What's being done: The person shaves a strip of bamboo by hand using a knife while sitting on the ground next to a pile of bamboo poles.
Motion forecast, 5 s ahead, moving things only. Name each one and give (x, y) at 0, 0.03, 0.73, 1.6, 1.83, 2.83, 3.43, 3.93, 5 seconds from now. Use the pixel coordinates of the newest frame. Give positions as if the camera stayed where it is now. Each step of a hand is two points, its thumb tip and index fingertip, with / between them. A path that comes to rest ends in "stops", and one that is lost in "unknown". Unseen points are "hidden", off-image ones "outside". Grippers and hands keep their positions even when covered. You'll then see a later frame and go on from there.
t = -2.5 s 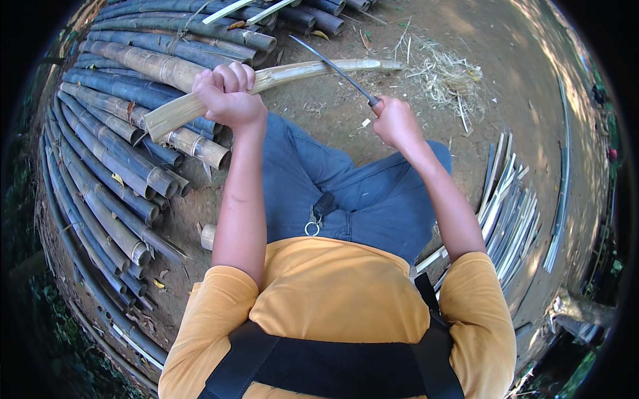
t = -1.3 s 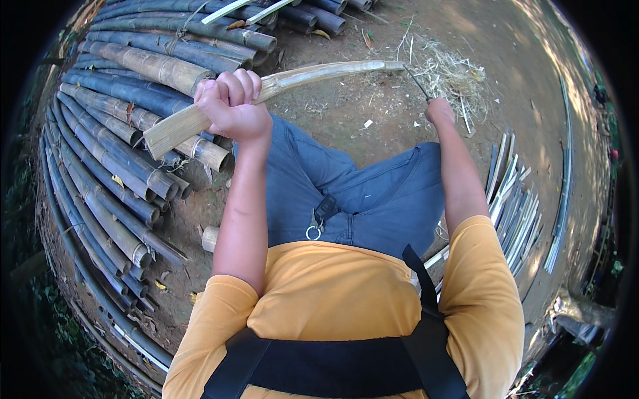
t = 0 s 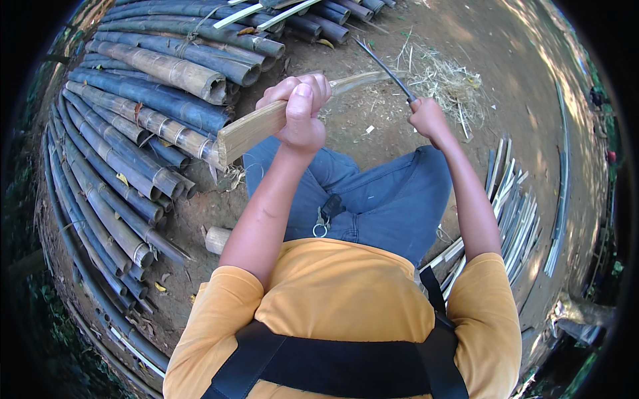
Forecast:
long split bamboo strip: (332, 88) (332, 88) (341, 87) (293, 78) (301, 76) (302, 73) (298, 76) stops
long-bladed knife: (389, 73) (383, 70) (382, 69) (330, 73) (371, 70) (338, 77) (353, 74) (351, 73) (354, 80)
left hand: (306, 86)/(301, 109) (306, 87)/(301, 110) (312, 88)/(303, 111) (227, 71)/(234, 94) (238, 68)/(243, 91) (231, 64)/(240, 90) (216, 71)/(236, 95) (199, 78)/(222, 93) (210, 73)/(224, 91)
right hand: (414, 106)/(416, 112) (412, 107)/(414, 113) (407, 96)/(409, 102) (372, 105)/(375, 107) (399, 97)/(403, 101) (380, 123)/(380, 123) (378, 122)/(381, 121) (375, 103)/(376, 106) (385, 114)/(386, 117)

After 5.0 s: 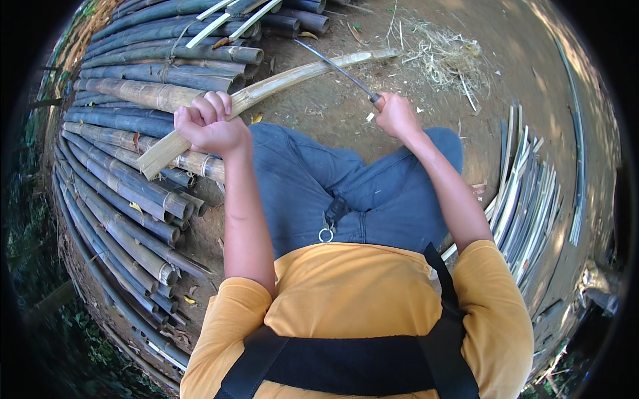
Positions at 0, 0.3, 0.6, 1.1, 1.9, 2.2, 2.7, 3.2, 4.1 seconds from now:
long split bamboo strip: (268, 87) (268, 88) (272, 92) (275, 81) (271, 89) (263, 83) (268, 89) (264, 71) (291, 103)
long-bladed knife: (341, 71) (346, 68) (379, 60) (359, 65) (400, 62) (347, 65) (410, 69) (394, 51) (398, 74)
left hand: (179, 108)/(198, 121) (179, 110)/(198, 120) (189, 111)/(205, 123) (189, 96)/(206, 118) (190, 108)/(207, 127) (168, 106)/(196, 115) (183, 107)/(213, 121) (178, 77)/(206, 75) (220, 122)/(238, 117)
right hand: (381, 102)/(383, 104) (380, 98)/(381, 99) (396, 81)/(402, 84) (389, 100)/(390, 102) (416, 82)/(421, 86) (389, 98)/(392, 100) (426, 89)/(431, 93) (415, 86)/(416, 91) (408, 93)/(411, 97)

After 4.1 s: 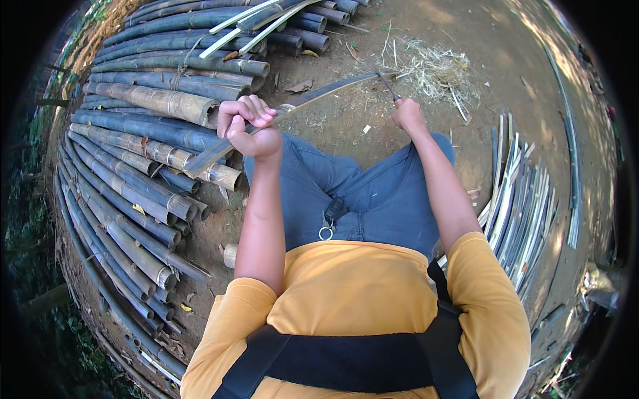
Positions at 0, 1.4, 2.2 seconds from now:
long split bamboo strip: (295, 103) (280, 92) (277, 99)
long-bladed knife: (388, 87) (346, 72) (311, 95)
left hand: (235, 116)/(249, 114) (213, 106)/(227, 104) (212, 112)/(226, 111)
right hand: (398, 104)/(401, 107) (373, 115)/(376, 115) (352, 142)/(354, 136)

